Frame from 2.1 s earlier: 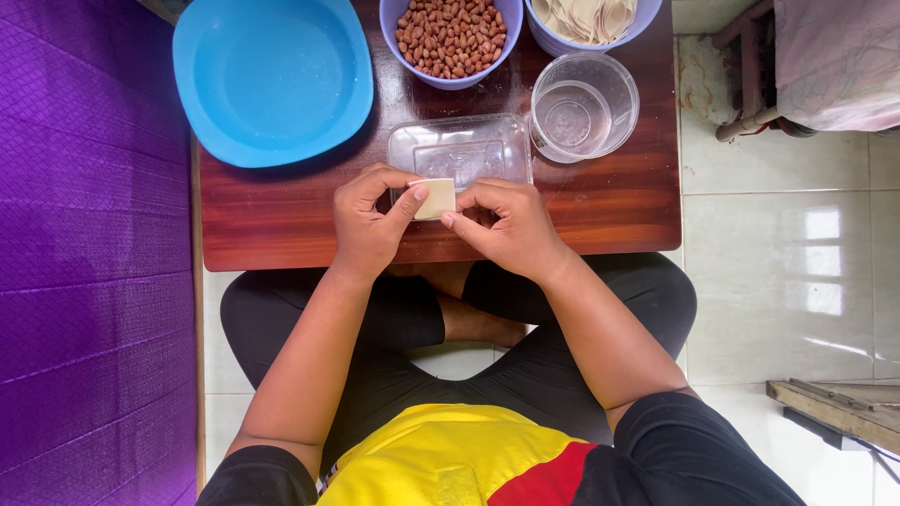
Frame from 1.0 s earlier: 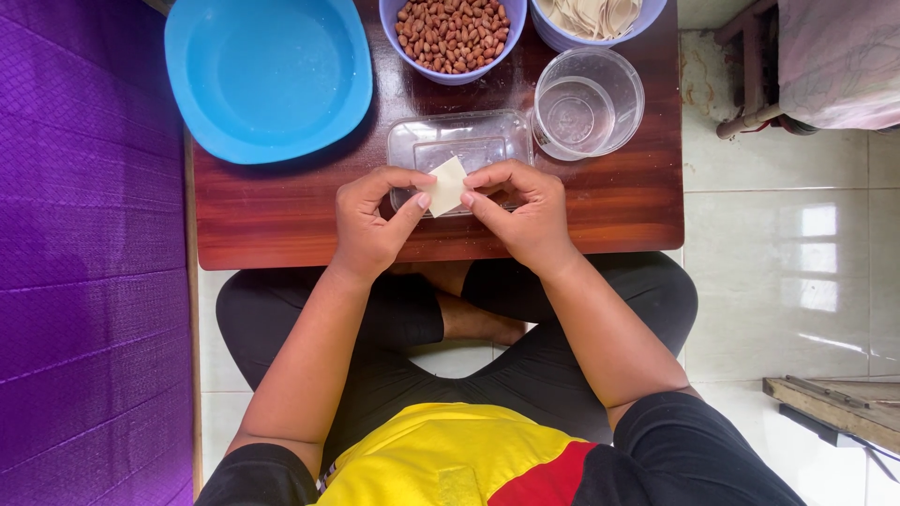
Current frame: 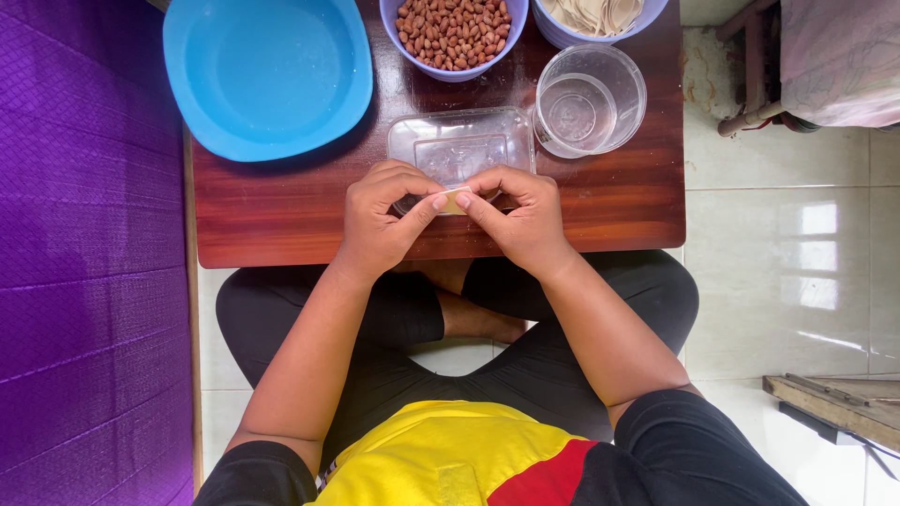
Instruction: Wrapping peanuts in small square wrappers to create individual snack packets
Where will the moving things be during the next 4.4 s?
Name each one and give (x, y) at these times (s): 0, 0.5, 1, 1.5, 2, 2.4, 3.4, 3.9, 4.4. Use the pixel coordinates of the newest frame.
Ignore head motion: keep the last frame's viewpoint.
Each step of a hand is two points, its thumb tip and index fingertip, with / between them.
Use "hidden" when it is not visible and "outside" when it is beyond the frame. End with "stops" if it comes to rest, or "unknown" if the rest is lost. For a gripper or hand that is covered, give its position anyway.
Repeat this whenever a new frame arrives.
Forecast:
left hand: (446, 194)/(444, 194) (422, 177)/(423, 180) (445, 194)/(439, 188) (452, 193)/(450, 182) (421, 171)/(423, 181) (446, 192)/(441, 195) (442, 191)/(438, 194) (448, 194)/(436, 193) (433, 182)/(431, 188)

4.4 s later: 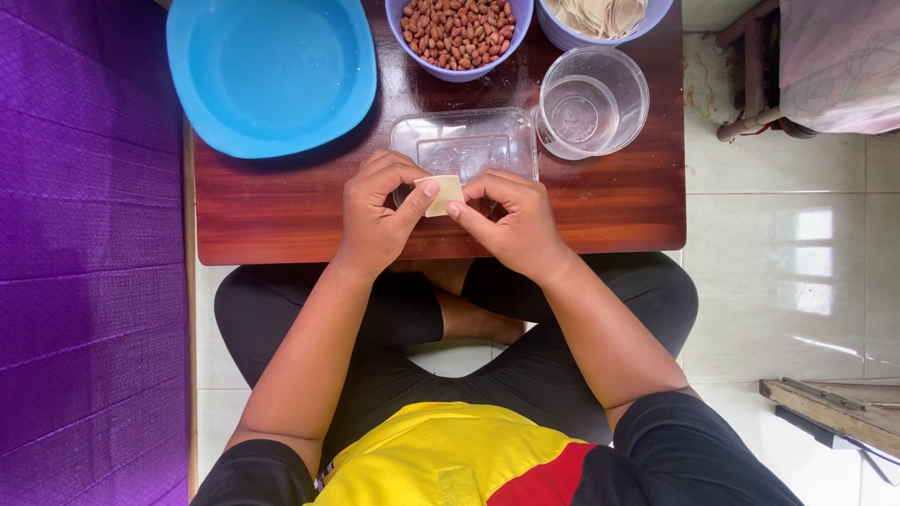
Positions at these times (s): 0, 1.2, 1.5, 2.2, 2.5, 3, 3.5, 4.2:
small square cream wrapper: (442, 195) (454, 179) stops
left hand: (436, 181)/(434, 187) (440, 190)/(442, 167) (440, 184)/(441, 165) (434, 173)/(432, 155) (440, 177)/(437, 155) (442, 183)/(443, 172) stops
right hand: (450, 200)/(458, 205) (471, 188)/(467, 181) (471, 181)/(470, 170) (473, 180)/(466, 175) (471, 176)/(466, 172) (471, 172)/(468, 166) (472, 178)/(467, 170) (459, 191)/(457, 168)

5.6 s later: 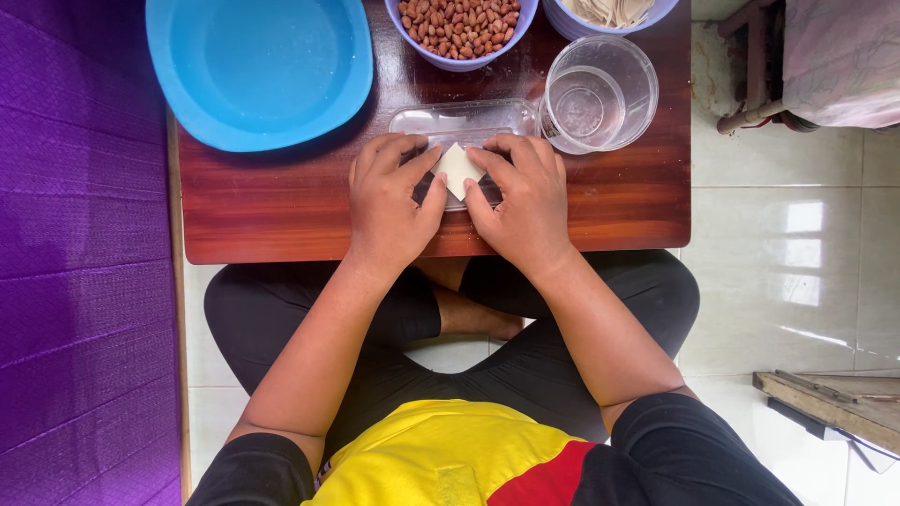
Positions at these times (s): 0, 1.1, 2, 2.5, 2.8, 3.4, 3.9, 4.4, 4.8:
small square cream wrapper: (457, 170) (463, 175) (456, 178) (448, 179) (446, 181) (437, 178) (436, 180) (443, 178) (459, 176)
left hand: (440, 176)/(440, 154) (453, 188)/(450, 165) (446, 193)/(450, 168) (443, 192)/(447, 163) (431, 192)/(448, 160) (418, 194)/(443, 148) (413, 192)/(442, 148) (423, 188)/(442, 149) (447, 189)/(442, 155)
right hand: (469, 181)/(471, 154) (466, 182)/(473, 162) (453, 189)/(460, 161) (449, 190)/(457, 161) (447, 192)/(459, 157) (438, 199)/(449, 160) (462, 183)/(463, 158) (480, 174)/(490, 166) (458, 189)/(469, 162)

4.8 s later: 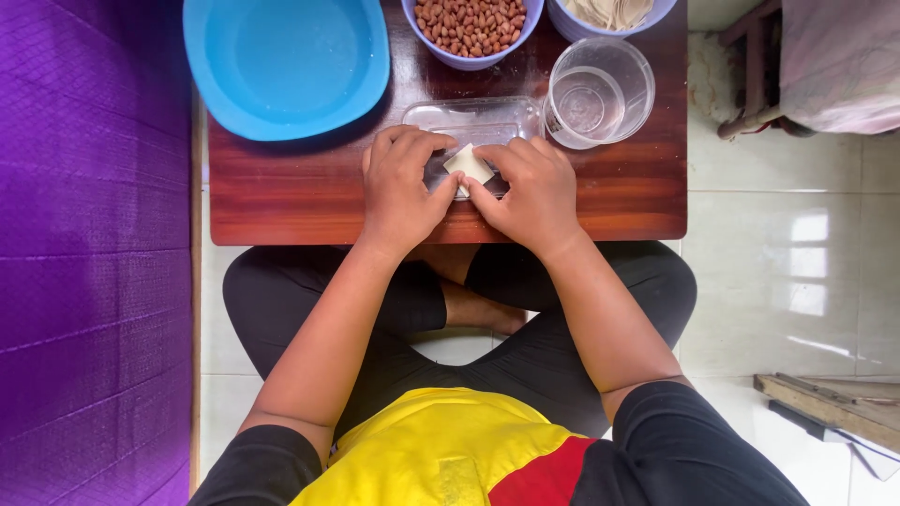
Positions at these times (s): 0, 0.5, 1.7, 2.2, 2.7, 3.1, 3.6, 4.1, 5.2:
blue plastic plate: (285, 58) (285, 58) (285, 58) (285, 58) (294, 43) (297, 43) (308, 52) stops
purple bowl of peanuts: (471, 24) (471, 24) (471, 24) (471, 24) (471, 24) (471, 24) (471, 24) (471, 24) outside
left hand: (456, 180)/(452, 147) (442, 177)/(453, 152) (442, 170)/(449, 153) (416, 149)/(374, 100) (405, 145)/(381, 117) (416, 146)/(377, 104) (420, 148)/(390, 112) (423, 151)/(398, 125) (468, 68)/(462, 63)
right hand: (467, 179)/(478, 154) (471, 185)/(478, 169) (473, 181)/(480, 169) (471, 180)/(476, 169) (472, 179)/(476, 167) (473, 179)/(476, 167) (474, 179)/(477, 169) (477, 177)/(476, 168) (484, 79)/(486, 53)

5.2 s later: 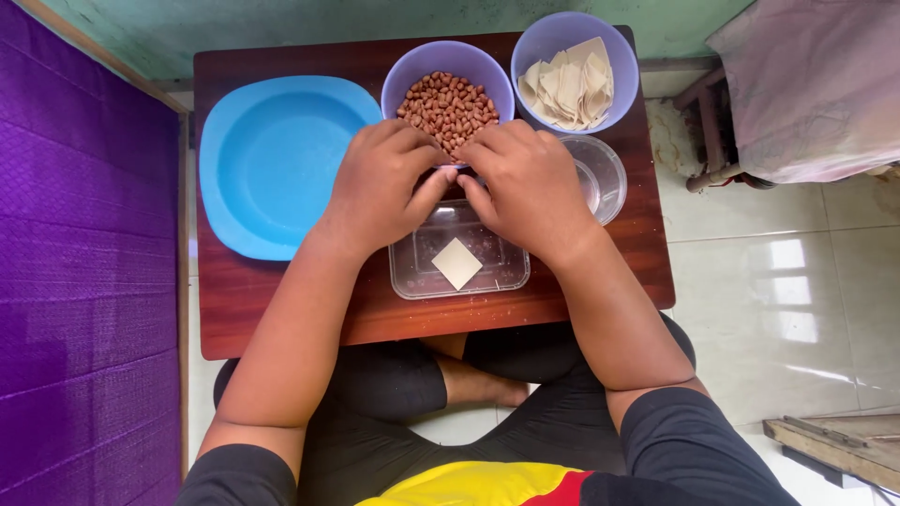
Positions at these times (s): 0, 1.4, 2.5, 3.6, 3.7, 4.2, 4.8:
purple bowl of peanuts: (447, 105) (445, 129) stops
left hand: (450, 172)/(444, 165) (429, 173)/(442, 161) (440, 189)/(441, 167) (443, 162)/(443, 151) stops
right hand: (466, 180)/(466, 158) (467, 170)/(454, 161) (457, 183)/(446, 161) (459, 160)/(446, 146) stops

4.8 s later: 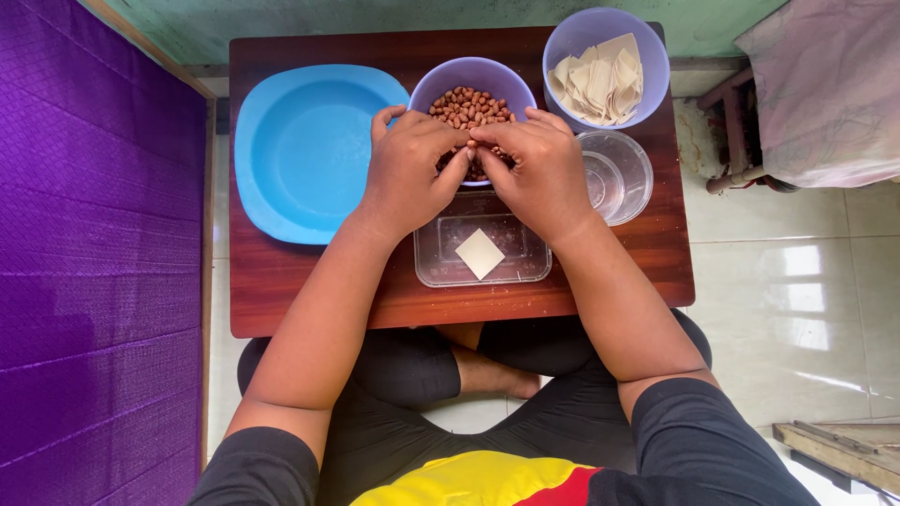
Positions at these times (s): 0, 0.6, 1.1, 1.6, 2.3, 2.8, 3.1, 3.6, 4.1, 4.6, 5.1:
left hand: (469, 150)/(472, 141) (460, 147)/(466, 134) (454, 156)/(465, 148) (463, 176)/(467, 154) (469, 178)/(468, 169) (473, 178)/(469, 168) (470, 184)/(469, 169) (469, 174)/(469, 168) (462, 170)/(465, 162) (457, 167)/(471, 143) (456, 170)/(468, 145)
right hand: (481, 150)/(471, 136) (478, 146)/(483, 137) (485, 149)/(478, 143) (483, 174)/(475, 153) (485, 178)/(479, 166) stops

